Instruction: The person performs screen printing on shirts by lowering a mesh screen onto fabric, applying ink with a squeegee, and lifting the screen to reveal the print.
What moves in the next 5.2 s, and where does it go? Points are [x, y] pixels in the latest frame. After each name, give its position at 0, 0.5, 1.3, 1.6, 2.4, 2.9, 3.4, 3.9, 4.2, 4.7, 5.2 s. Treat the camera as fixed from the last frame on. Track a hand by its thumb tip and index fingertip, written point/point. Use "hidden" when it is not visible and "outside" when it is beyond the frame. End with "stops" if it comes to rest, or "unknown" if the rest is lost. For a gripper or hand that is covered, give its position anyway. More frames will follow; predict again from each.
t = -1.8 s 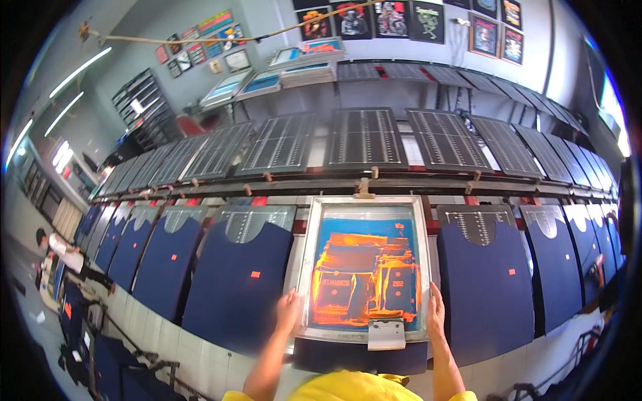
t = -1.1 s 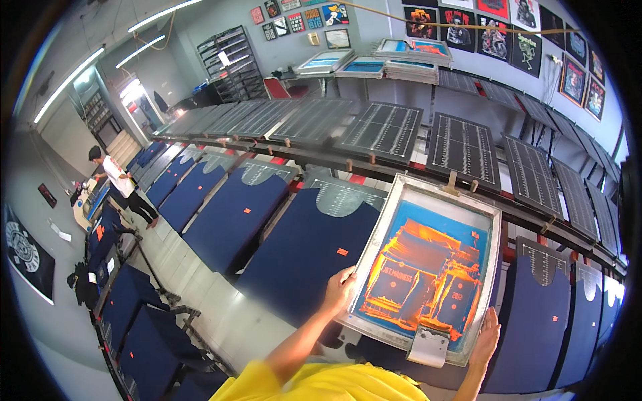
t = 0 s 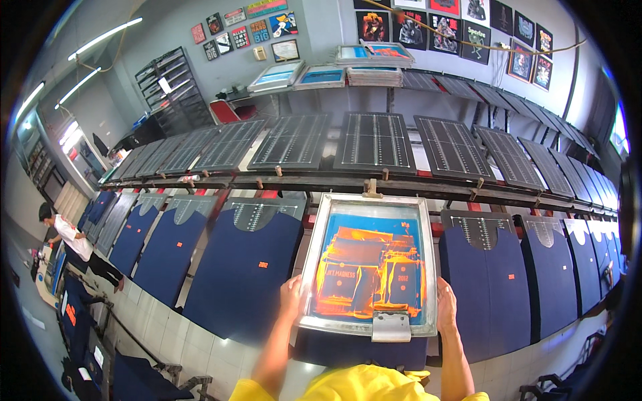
small metal squeegee: [391, 327] [390, 331] [390, 319] [399, 291] [403, 265] [397, 320] [404, 267] [399, 311] [402, 261] [389, 319] [390, 327]
left hand: [299, 279]/[303, 276] [304, 284]/[303, 279] [362, 339]/[370, 349] [362, 333]/[371, 343] [361, 340]/[364, 348] [384, 329]/[391, 314] [390, 269]/[396, 260] [384, 318]/[392, 308] [389, 260]/[394, 255] [377, 326]/[383, 316] [373, 337]/[378, 321]
right hand: [447, 287]/[438, 278] [439, 292]/[435, 283] [403, 333]/[398, 317] [408, 299]/[405, 286] [407, 279]/[412, 266] [408, 332]/[404, 316] [412, 272]/[410, 264] [411, 319]/[408, 306] [410, 265]/[409, 258] [400, 328]/[397, 315] [396, 336]/[402, 321]

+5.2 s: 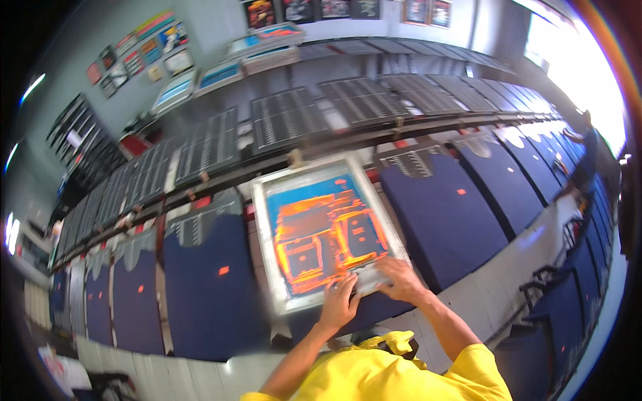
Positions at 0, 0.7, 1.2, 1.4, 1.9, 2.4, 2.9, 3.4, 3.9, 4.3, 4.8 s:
metal-framed blue printing screen with orange ink: [325, 232] [322, 230] [320, 229] [308, 232] [224, 265] [207, 263] stops
small metal squeegee: [369, 278] [374, 279] [379, 277] [366, 287] [269, 323] [244, 315] [241, 316] [244, 318] [234, 317] [227, 292] [231, 257]
left hand: [358, 294]/[356, 277] [277, 276]/[274, 272] [276, 270]/[270, 267] [259, 278]/[256, 271] [186, 304]/[187, 299] [171, 294]/[174, 291] [172, 297]/[175, 291] [177, 298]/[178, 293] [198, 329]/[209, 336] [225, 325]/[235, 332] [224, 328]/[228, 333]
right hand: [379, 284]/[378, 267] [401, 230]/[395, 225] [421, 223]/[404, 221] [415, 230]/[397, 226] [310, 274]/[305, 264] [273, 272]/[274, 263] [270, 273]/[271, 265] [270, 279]/[272, 269] [245, 332]/[237, 316] [239, 296]/[229, 287] [238, 264]/[235, 251]

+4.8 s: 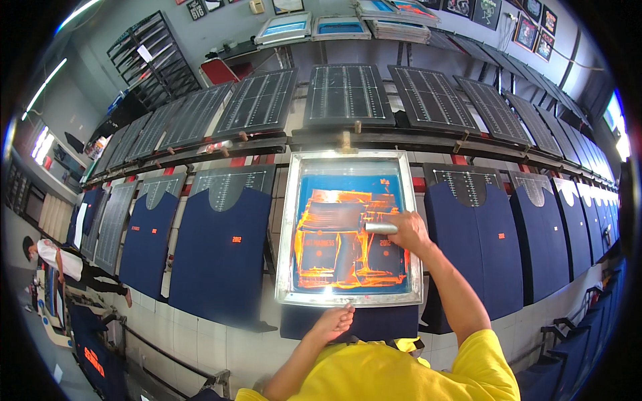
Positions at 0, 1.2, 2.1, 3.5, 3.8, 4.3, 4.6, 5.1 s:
metal-framed blue printing screen with orange ink: [349, 227] [353, 225] [353, 225] [352, 230] [351, 224] [348, 226] [343, 228] [257, 238]
small metal squeegee: [382, 228] [381, 253] [384, 224] [375, 295] [371, 294] [378, 298] [375, 304] [277, 312]
left hand: [349, 305]/[353, 311] [366, 258]/[372, 246] [371, 227]/[373, 219] [280, 260]/[273, 247] [273, 256]/[270, 247] [275, 261]/[279, 255] [273, 261]/[273, 249] [202, 266]/[205, 257]
right hand: [389, 237]/[389, 222] [394, 255]/[389, 245] [393, 229]/[390, 219] [422, 260]/[423, 253] [413, 256]/[412, 248] [423, 260]/[417, 251] [440, 267]/[423, 255] [344, 278]/[337, 264]

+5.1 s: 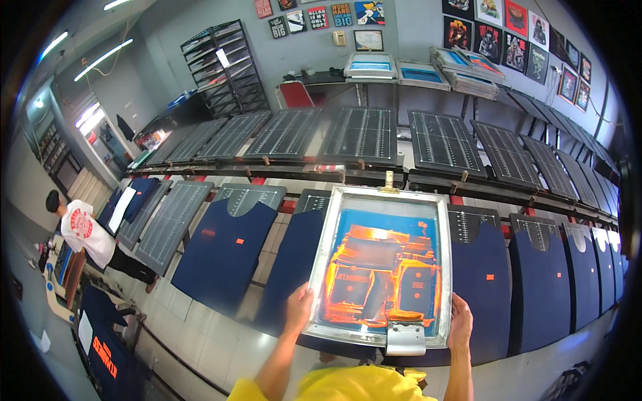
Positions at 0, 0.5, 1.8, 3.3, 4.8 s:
metal-framed blue printing screen with orange ink: [383, 268] [341, 254] stops
small metal squeegee: [405, 339] [354, 317] [342, 312] stops
left hand: [311, 290]/[312, 281] [273, 267]/[274, 264] [268, 259]/[272, 256] [301, 312]/[309, 317] [303, 309]/[307, 318]
right hand: [466, 305]/[453, 295] [415, 286]/[407, 279] [386, 286]/[389, 278] [383, 286]/[387, 279] [342, 330]/[345, 310]

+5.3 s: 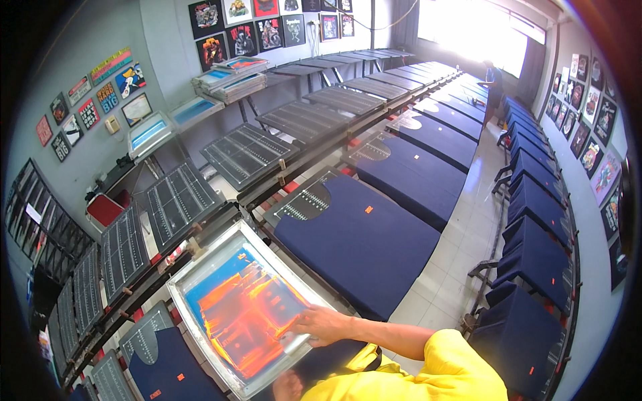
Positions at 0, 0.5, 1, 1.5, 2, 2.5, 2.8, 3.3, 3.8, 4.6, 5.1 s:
small metal squeegee: [296, 338] [295, 338] [285, 318] [257, 285] [302, 324] [301, 331] [308, 337] [278, 303] [279, 304] [301, 339] [303, 341]
left hand: [282, 371]/[291, 372] [284, 370]/[296, 372] [291, 370]/[304, 369] [292, 370]/[306, 369] [292, 370]/[307, 369] [300, 347]/[292, 333] [306, 350]/[300, 335] [272, 315]/[269, 303] [275, 314]/[271, 304] [306, 353]/[299, 342] [266, 363]/[258, 354]
right hand: [312, 340]/[293, 330] [311, 333]/[294, 328] [302, 316]/[289, 309] [272, 286]/[264, 274] [318, 320]/[304, 314] [323, 328]/[307, 322] [326, 330]/[312, 326] [296, 301]/[282, 293] [294, 299]/[284, 295] [322, 340]/[306, 330] [317, 330]/[312, 314]

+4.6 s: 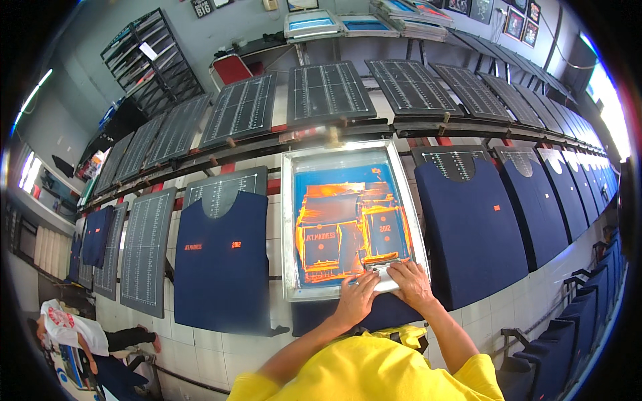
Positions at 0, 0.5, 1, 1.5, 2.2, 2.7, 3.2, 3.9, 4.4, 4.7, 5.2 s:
metal-framed blue printing screen with orange ink: [350, 220] [350, 220] [350, 218] [349, 219] [329, 229] [240, 244] [224, 235] [225, 232] [235, 231] stops
small metal squeegee: [384, 277] [386, 280] [386, 280] [387, 281] [364, 295] [249, 313] [226, 296] [231, 290] [239, 286] stops
left hand: [376, 292]/[379, 278] [336, 278]/[334, 265] [283, 261]/[281, 256] [284, 260]/[278, 255] [266, 259]/[265, 251] [192, 272]/[196, 266] [180, 262]/[185, 259] [184, 261]/[189, 263] [191, 254]/[195, 252] stops
right hand: [395, 289]/[392, 271] [402, 277]/[407, 261] [428, 238]/[422, 231] [423, 241]/[418, 231] [426, 248]/[420, 235] [326, 266]/[317, 254] [288, 253]/[288, 244] [289, 250]/[290, 241] [297, 249]/[300, 240] [294, 248]/[296, 240] [292, 256]/[299, 240]

